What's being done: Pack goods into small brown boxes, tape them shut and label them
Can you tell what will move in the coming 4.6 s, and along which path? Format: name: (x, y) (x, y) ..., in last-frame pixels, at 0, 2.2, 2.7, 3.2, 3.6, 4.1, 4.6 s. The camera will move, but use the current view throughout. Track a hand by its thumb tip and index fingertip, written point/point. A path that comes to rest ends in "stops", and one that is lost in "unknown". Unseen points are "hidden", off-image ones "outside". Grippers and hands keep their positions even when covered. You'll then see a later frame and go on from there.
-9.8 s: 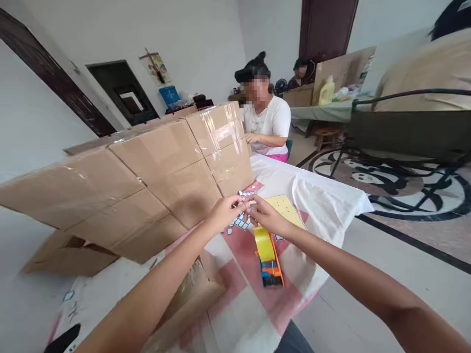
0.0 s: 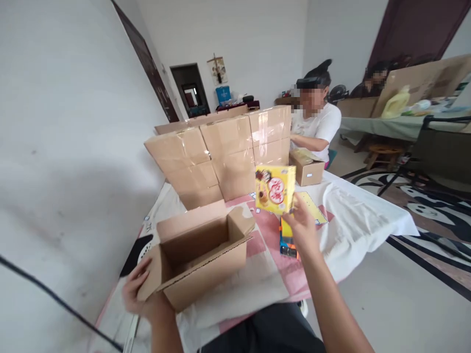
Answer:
small brown cardboard box: (202, 257) (214, 268) (213, 267) (232, 281) (239, 283) (246, 284) (231, 262)
yellow snack carton: (274, 188) hidden (236, 264) (236, 264) (236, 264) hidden hidden
left hand: (150, 283)/(146, 290) (193, 282)/(193, 290) (188, 288)/(181, 283) unknown

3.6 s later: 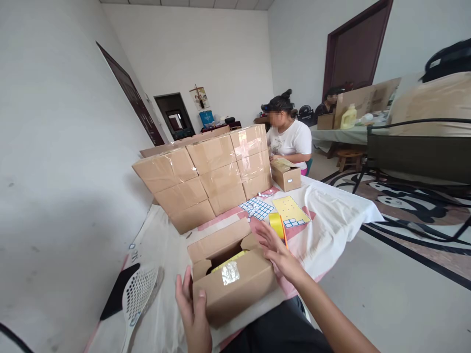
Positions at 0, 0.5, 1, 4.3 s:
small brown cardboard box: (232, 277) (237, 273) (224, 261) (215, 252)
orange and blue tape dispenser with yellow roll: (277, 228) (277, 228) (276, 235) (301, 250)
left hand: (197, 285)/(183, 272) (216, 286)/(216, 265) (238, 265)/(229, 251) (192, 293)/(190, 288)
right hand: (261, 251)/(259, 222) (257, 243)/(250, 233) (281, 223)/(284, 219) (304, 227)/(297, 231)

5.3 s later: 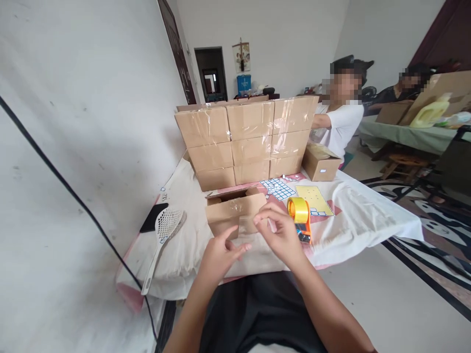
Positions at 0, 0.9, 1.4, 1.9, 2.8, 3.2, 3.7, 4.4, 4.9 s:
small brown cardboard box: (235, 213) (238, 211) (232, 211) (227, 210) (229, 208) (229, 206) (228, 206) (227, 207) (224, 196)
strip of clear tape: (249, 233) (233, 197) (231, 201) (228, 199) (231, 200) (232, 202) (230, 200) (238, 194) (233, 195)
left hand: (247, 245)/(238, 227) (238, 222)/(230, 201) (238, 221)/(228, 202) (237, 218)/(229, 201) (236, 217)/(227, 198) (235, 216)/(227, 197) (235, 216)/(226, 197) (236, 217)/(226, 199) (229, 192)/(231, 187)
right hand: (255, 220)/(255, 225) (229, 187)/(235, 192) (227, 201)/(235, 194) (229, 202)/(232, 195) (233, 208)/(231, 197) (236, 211)/(230, 198) (234, 210)/(229, 195) (239, 196)/(237, 189) (234, 196)/(237, 192)

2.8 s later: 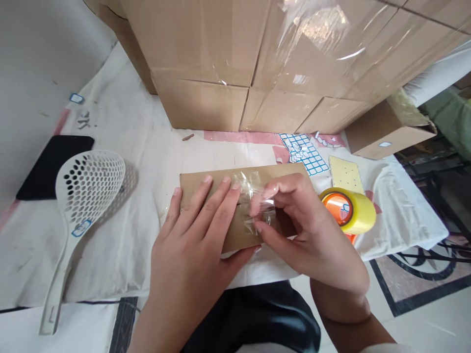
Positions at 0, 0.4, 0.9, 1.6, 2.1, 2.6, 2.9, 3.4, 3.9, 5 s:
small brown cardboard box: (239, 209) (241, 206) (238, 207) (237, 209) (251, 215) (282, 228) (247, 212) (274, 207) (277, 203) (289, 203)
strip of clear tape: (255, 204) (257, 206) (256, 206) (286, 199) (279, 217) (247, 185) (239, 183) (257, 202) (268, 215) (257, 204)
left hand: (254, 235)/(240, 187) (253, 234)/(242, 187) (254, 235)/(240, 187) (253, 236)/(238, 190) (276, 211)/(277, 177) (241, 150)/(232, 135) (230, 135)/(212, 111) (275, 195)/(246, 157) (272, 209)/(263, 167) (263, 204)/(252, 176)
right hand: (257, 224)/(262, 204) (260, 230)/(256, 203) (259, 235)/(261, 201) (286, 202)/(293, 185) (299, 238)/(310, 219) (335, 213)/(381, 143) (261, 221)/(256, 182) (303, 210)/(359, 145) (307, 209)/(364, 139) (312, 210)/(364, 142)

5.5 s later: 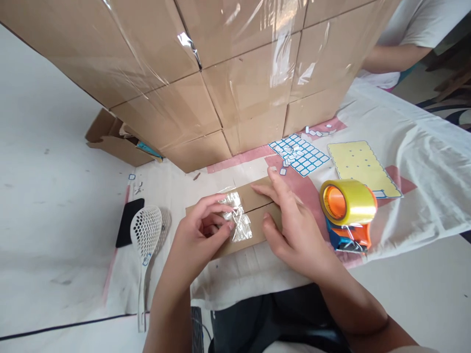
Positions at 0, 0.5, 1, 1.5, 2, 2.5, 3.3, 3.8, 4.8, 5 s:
small brown cardboard box: (235, 218) (233, 215) (235, 215) (234, 215) (239, 212) (234, 212) (238, 216) (227, 223) stops
small blue-edged white label: (283, 172) (283, 172) (283, 172) (283, 172) (283, 172) (283, 172) (285, 169) (285, 194) (271, 224) (277, 225)
strip of clear tape: (237, 219) (236, 216) (236, 217) (236, 216) (234, 214) (234, 206) (204, 210) stops
left hand: (235, 221)/(227, 200) (235, 221)/(228, 199) (231, 212)/(221, 196) (228, 208)/(225, 194) (217, 204)/(210, 186) (240, 241)/(249, 224) (250, 239)/(248, 226) (210, 248)/(213, 236) (207, 250)/(210, 241) (213, 249)/(216, 238)
right hand: (271, 216)/(268, 165) (257, 237)/(237, 237) (252, 240)/(247, 244) (252, 238)/(248, 242) (251, 239)/(248, 242) (256, 245)/(244, 237) (286, 172)/(282, 173) (287, 192)/(294, 195) (268, 227)/(244, 194) (274, 227)/(255, 200)

